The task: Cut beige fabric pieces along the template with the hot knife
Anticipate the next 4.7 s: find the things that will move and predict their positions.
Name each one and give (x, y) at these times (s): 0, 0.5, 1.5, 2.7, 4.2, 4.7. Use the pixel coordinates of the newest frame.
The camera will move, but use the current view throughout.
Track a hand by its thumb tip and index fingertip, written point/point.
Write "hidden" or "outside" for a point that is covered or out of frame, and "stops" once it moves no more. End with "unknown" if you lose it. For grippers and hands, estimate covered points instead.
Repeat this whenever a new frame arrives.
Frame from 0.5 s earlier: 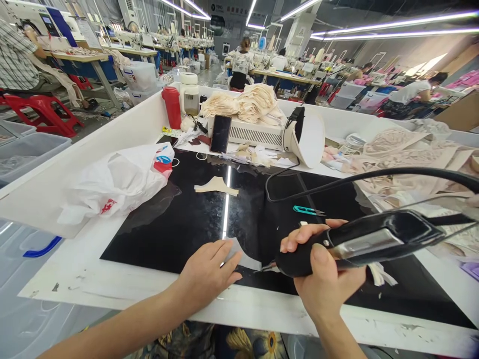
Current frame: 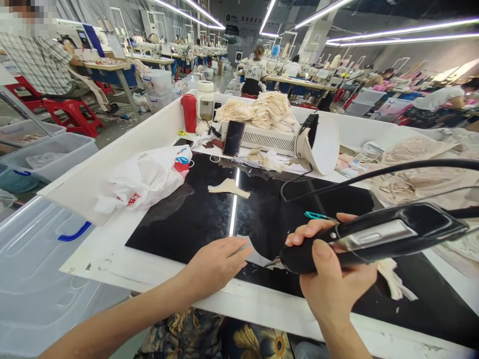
black corded hot knife: (368, 238) (305, 223) (284, 223) (284, 225) (286, 226) (278, 225)
grey curved template piece: (254, 255) (233, 250) (226, 256) (221, 257) (226, 251) hidden
left hand: (244, 262)/(254, 250) (218, 265)/(221, 249) (219, 260)/(218, 261) (216, 261)/(216, 258) (210, 269)/(218, 263) (211, 271)/(219, 264)
right hand: (308, 235)/(337, 218) (263, 228)/(284, 207) (244, 229)/(264, 210) (243, 232)/(262, 212) (246, 233)/(264, 214) (239, 231)/(257, 212)

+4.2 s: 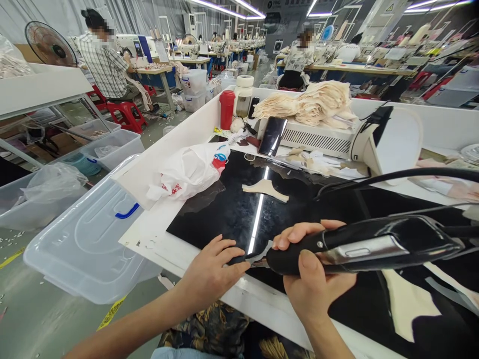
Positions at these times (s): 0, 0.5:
black corded hot knife: (358, 247) (346, 243)
right hand: (297, 245)/(322, 226) (288, 241)/(313, 222)

